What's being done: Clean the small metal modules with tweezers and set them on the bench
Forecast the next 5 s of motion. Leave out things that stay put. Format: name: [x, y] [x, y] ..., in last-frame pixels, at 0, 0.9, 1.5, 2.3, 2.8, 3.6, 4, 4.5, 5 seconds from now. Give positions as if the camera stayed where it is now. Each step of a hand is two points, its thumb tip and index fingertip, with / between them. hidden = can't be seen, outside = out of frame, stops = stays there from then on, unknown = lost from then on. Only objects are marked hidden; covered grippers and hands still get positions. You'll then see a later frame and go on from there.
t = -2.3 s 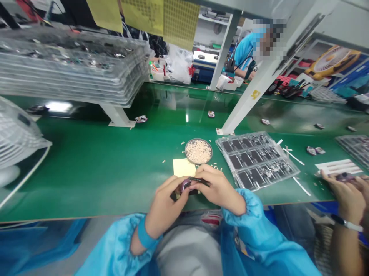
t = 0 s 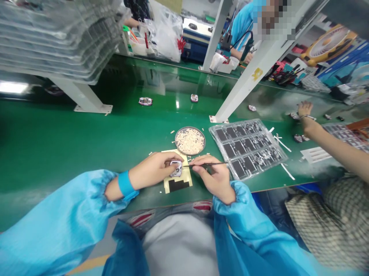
black tweezers: [206, 164] [203, 166] [206, 166] [197, 159] [258, 123] [248, 127] [199, 163] stops
small purple metal module: [175, 168] [175, 167] [176, 168] [181, 167] [185, 167] [180, 167] [180, 166] [182, 161] [182, 162]
small dark circuit board: hidden hidden hidden hidden hidden [240, 128] [190, 162] [184, 161] [182, 161]
left hand: [176, 166]/[184, 162] [177, 168]/[185, 162] [179, 169]/[185, 162] [176, 167]/[187, 159] [186, 164]/[183, 159] [183, 157]/[182, 158] [178, 157]/[184, 155] [176, 169]/[184, 153] [179, 168]/[183, 154]
right hand: [195, 168]/[196, 165] [191, 171]/[192, 167] [192, 171]/[193, 166] [191, 158]/[192, 161] [253, 125]/[253, 124] [236, 129]/[238, 126] [188, 167]/[187, 153] [190, 164]/[195, 161] [189, 162]/[198, 160]

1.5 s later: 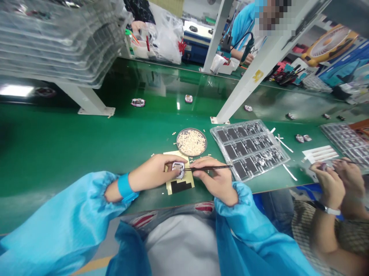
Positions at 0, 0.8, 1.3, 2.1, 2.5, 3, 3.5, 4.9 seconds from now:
black tweezers: [208, 168] [199, 161] [260, 124] [249, 128] [201, 164] [200, 164] [199, 162] [198, 161]
small purple metal module: [178, 169] [188, 171] [195, 172] [190, 172] [186, 170] [187, 164] [187, 164] [194, 167]
small dark circuit board: hidden hidden hidden [241, 129] [192, 164] [186, 162] [184, 163] [187, 166]
left hand: [181, 170]/[187, 164] [178, 168]/[189, 161] [188, 165]/[184, 160] [185, 159]/[184, 160] [180, 159]/[185, 157] [178, 171]/[186, 154] [181, 170]/[185, 155] [185, 168]/[189, 163]
right hand: [194, 172]/[195, 168] [193, 160]/[194, 162] [254, 126]/[254, 125] [237, 130]/[239, 127] [190, 168]/[189, 154] [192, 166]/[197, 162] [190, 164]/[200, 162] [182, 166]/[190, 167]

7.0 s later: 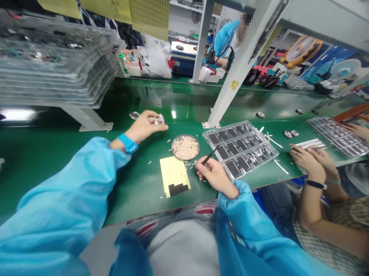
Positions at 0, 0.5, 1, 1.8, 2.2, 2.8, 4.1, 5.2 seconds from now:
black tweezers: [208, 157] [196, 168] [200, 167] [200, 170] [198, 171] [207, 170] [211, 169] [196, 160]
small purple metal module: [159, 120] [170, 171] [171, 169] [171, 168] [171, 168] [183, 167] [176, 162] [174, 161]
small dark circuit board: hidden hidden hidden hidden hidden hidden [196, 171] [180, 165]
left hand: [167, 128]/[158, 117] [181, 169]/[179, 167] [179, 170]/[178, 167] [180, 169]/[178, 167] [176, 172]/[178, 167] [181, 171]/[181, 162] [178, 168]/[182, 159] [180, 170]/[182, 158]
right hand: [198, 163]/[198, 168] [184, 179]/[186, 177] [187, 175]/[189, 173] [185, 174]/[187, 171] [183, 177]/[186, 173] [200, 175]/[201, 174] [200, 172]/[200, 171] [181, 167]/[188, 168]

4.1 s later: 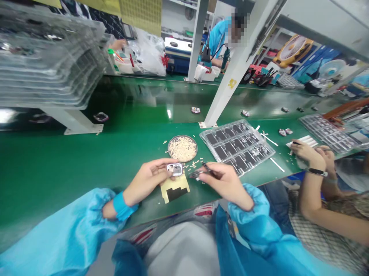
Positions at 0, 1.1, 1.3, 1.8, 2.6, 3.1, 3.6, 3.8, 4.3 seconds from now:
black tweezers: [211, 172] [194, 163] [190, 162] [189, 162] [190, 163] [190, 162] [189, 162] [188, 161] [187, 170]
small dark circuit board: [195, 174] [177, 168] [176, 169] [176, 171] hidden hidden hidden hidden hidden
right hand: [199, 175]/[199, 174] [179, 171]/[186, 171] [178, 170]/[182, 163] [175, 171]/[180, 168] [173, 173]/[182, 172] [174, 171]/[180, 168] [174, 171]/[179, 171] [173, 171]/[179, 172] [179, 173]/[178, 170]

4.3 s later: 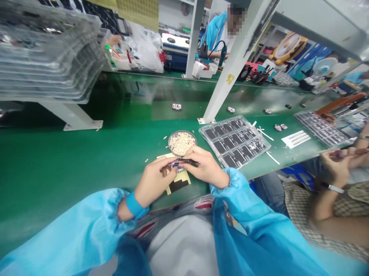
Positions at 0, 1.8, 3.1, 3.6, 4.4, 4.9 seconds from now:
black tweezers: [188, 162] [210, 156] [207, 164] [208, 165] [209, 165] [206, 164]
small purple metal module: [176, 165] [133, 113] stops
small purple metal module: [176, 107] [176, 106] [183, 169] stops
left hand: [176, 167]/[180, 162] [181, 106]/[176, 103] [185, 169]/[187, 165] [186, 168]/[187, 164] [184, 172]/[188, 163] [184, 172]/[188, 162]
right hand: [180, 165]/[179, 163] [203, 157]/[200, 159] [198, 168]/[198, 166] [197, 168]/[196, 165] [198, 170]/[198, 167] [197, 170]/[197, 168]

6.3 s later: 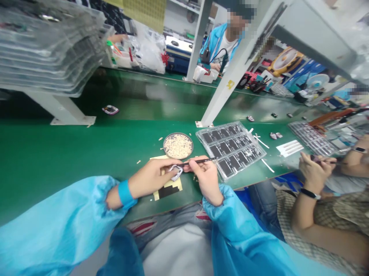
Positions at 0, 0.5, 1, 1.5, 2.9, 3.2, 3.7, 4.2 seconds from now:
black tweezers: [197, 162] [250, 122] [246, 122] [205, 162] [196, 160] [196, 159] [193, 160] [193, 159]
small purple metal module: [176, 172] [170, 165] [172, 166] [173, 168] [179, 164] [178, 163] [178, 163] [180, 166]
small dark circuit board: hidden hidden hidden [187, 169] [179, 165] [179, 164] [178, 163] hidden
left hand: [179, 170]/[184, 165] [179, 167]/[178, 156] [179, 160]/[177, 160] [177, 156]/[180, 160] [180, 170]/[183, 156] [180, 169]/[181, 154] [182, 169]/[182, 156] [182, 169]/[186, 161]
right hand: [189, 162]/[190, 161] [245, 125]/[244, 127] [239, 124]/[242, 126] [192, 167]/[193, 172] [184, 163]/[187, 171] [185, 161]/[189, 172] [184, 162]/[187, 157] [176, 166]/[181, 166]

